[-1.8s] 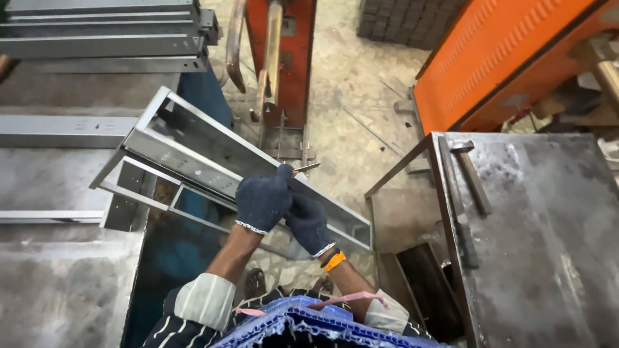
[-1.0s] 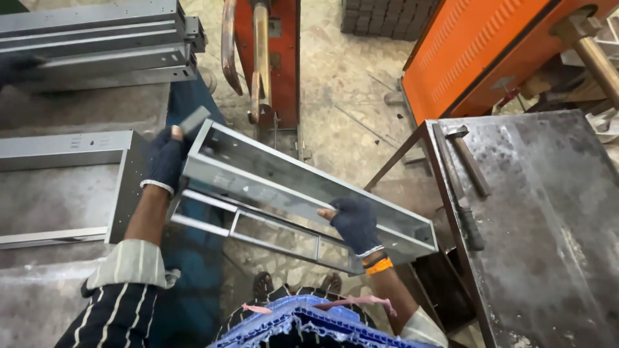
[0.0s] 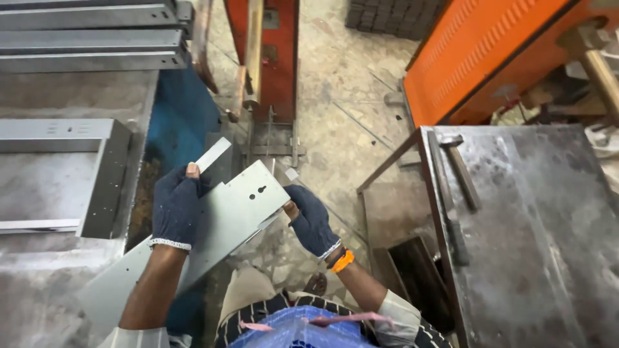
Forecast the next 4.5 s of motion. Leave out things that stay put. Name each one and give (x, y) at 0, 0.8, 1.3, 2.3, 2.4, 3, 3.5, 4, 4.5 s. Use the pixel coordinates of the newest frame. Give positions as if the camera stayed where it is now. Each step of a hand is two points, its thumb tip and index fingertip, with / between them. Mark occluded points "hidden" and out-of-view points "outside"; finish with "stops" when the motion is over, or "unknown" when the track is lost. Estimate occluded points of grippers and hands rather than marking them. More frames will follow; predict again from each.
grey sheet-metal frame: (198, 242) (187, 168) (193, 163) (196, 168) (196, 171) (197, 177) (194, 175) (190, 167) (193, 174)
small flat metal strip: (212, 156) (169, 92) (175, 92) (249, 88) (250, 96) (254, 94) (259, 99) (245, 86) (248, 90)
left hand: (193, 163)/(207, 181) (152, 99)/(169, 114) (157, 101)/(174, 112) (197, 134)/(193, 111) (197, 133)/(193, 111) (204, 126)/(192, 108) (201, 123)/(191, 105) stops
right hand: (284, 202)/(282, 192) (215, 145)/(243, 93) (219, 136)/(243, 89) (261, 95)/(255, 84) (255, 100)/(249, 91) (250, 98)/(247, 91) (253, 98)/(249, 96) (239, 97)/(247, 63) (245, 94)/(239, 86)

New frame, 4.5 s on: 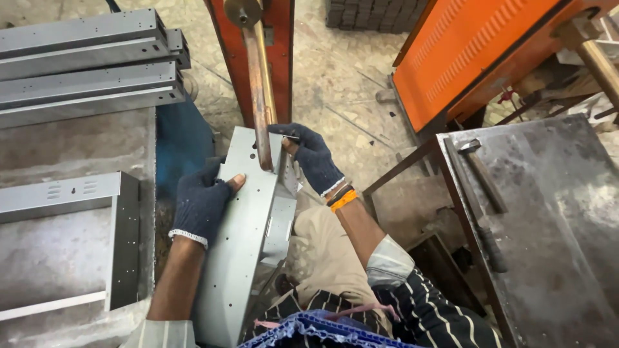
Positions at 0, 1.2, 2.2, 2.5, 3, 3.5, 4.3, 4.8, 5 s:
grey sheet-metal frame: (242, 235) (234, 234) (232, 233) (231, 234) (232, 228) (224, 232) (189, 226) (189, 233) (198, 232)
left hand: (242, 178)/(229, 162) (236, 196)/(228, 173) (235, 192)/(227, 168) (235, 194)/(226, 167) (236, 175)/(229, 153) (232, 186)/(226, 164) (226, 172)/(215, 161) (225, 178)/(210, 165) (227, 176)/(217, 172)
right hand: (283, 141)/(274, 133) (277, 191)/(276, 150) (260, 188)/(274, 146) (263, 188)/(276, 148) (264, 174)/(278, 133) (269, 190)/(278, 144) (274, 210)/(279, 162) (281, 211)/(282, 158) (283, 204)/(281, 154)

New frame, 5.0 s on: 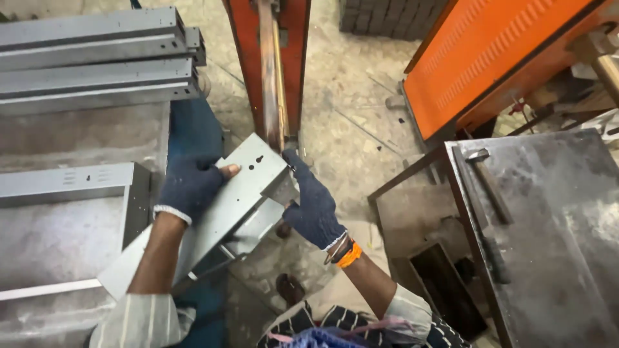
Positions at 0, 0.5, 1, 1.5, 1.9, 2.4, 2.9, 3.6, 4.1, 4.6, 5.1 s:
grey sheet-metal frame: (205, 220) (243, 234) (268, 277) (314, 322) (358, 301) (491, 325) outside outside outside outside outside
small flat metal strip: hidden hidden hidden (354, 237) (376, 210) hidden hidden hidden hidden hidden hidden
left hand: (236, 167)/(226, 163) (239, 178)/(231, 176) (261, 209)/(254, 207) (347, 249)/(345, 227) (377, 220)/(370, 225) (419, 175)/(412, 167) (487, 138)/(472, 138) (550, 151)/(531, 158) (577, 164)/(549, 175) (562, 164)/(537, 170) (556, 170)/(535, 176)
right hand: (290, 199)/(291, 148) (293, 167)/(287, 148) (329, 212)/(320, 197) (374, 235)/(371, 228) (412, 295)/(407, 267) (427, 259)/(446, 266) (556, 211)/(579, 229) outside outside outside outside

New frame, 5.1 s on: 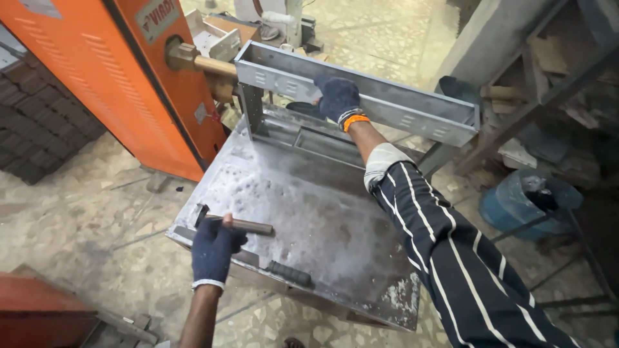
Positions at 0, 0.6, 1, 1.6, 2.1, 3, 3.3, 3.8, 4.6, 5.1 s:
grey sheet-metal frame: (348, 124) (342, 108) (250, 213) stops
left hand: (228, 216)/(232, 225) (220, 219)/(225, 229) (158, 249)/(179, 254) outside outside outside outside outside outside outside
right hand: (314, 102)/(316, 82) (315, 92)/(319, 74) (247, 154)/(236, 136) outside outside outside outside outside outside outside

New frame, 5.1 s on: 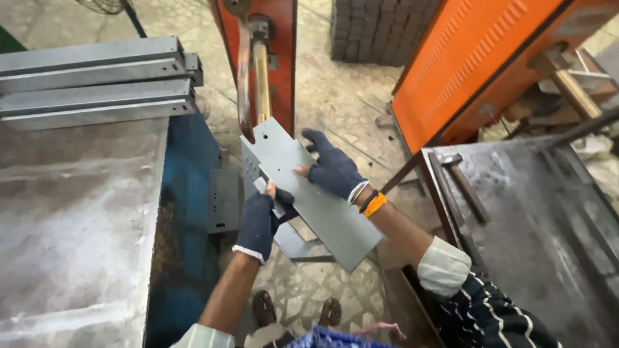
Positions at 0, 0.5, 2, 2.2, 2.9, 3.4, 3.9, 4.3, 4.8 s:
grey sheet-metal frame: (308, 198) (295, 195) (293, 197) (293, 196) (295, 196) (305, 195) stops
small flat metal strip: (262, 187) (225, 155) (248, 143) (245, 141) (242, 144) (237, 142) stops
left hand: (268, 184)/(285, 198) (236, 169)/(241, 164) (258, 144)/(256, 134) (257, 144)/(255, 132) (258, 147)/(253, 135) (249, 150)/(249, 137) stops
right hand: (296, 173)/(307, 142) (278, 194)/(294, 136) (274, 191)/(284, 136) (271, 193)/(282, 135) (300, 140)/(319, 77) (330, 119)/(350, 64) (379, 129)/(384, 99) (371, 137)/(375, 108) (308, 131)/(323, 80)

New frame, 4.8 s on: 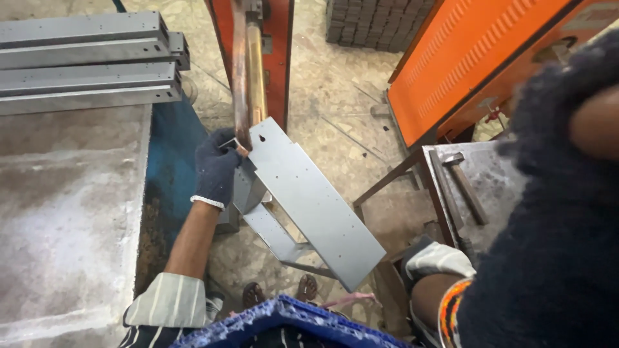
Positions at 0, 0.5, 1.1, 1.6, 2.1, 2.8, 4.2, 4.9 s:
left hand: (244, 150)/(243, 135) (250, 145)/(246, 131) (241, 136)/(246, 130) (241, 137)/(246, 124) (244, 140)/(246, 131) (244, 142)/(244, 135) stops
right hand: (322, 158)/(337, 95) (263, 203)/(284, 134) (267, 196)/(273, 137) (265, 190)/(271, 136) (264, 193)/(267, 140) (268, 197)/(272, 144) (269, 202)/(275, 145) (267, 203)/(275, 145)

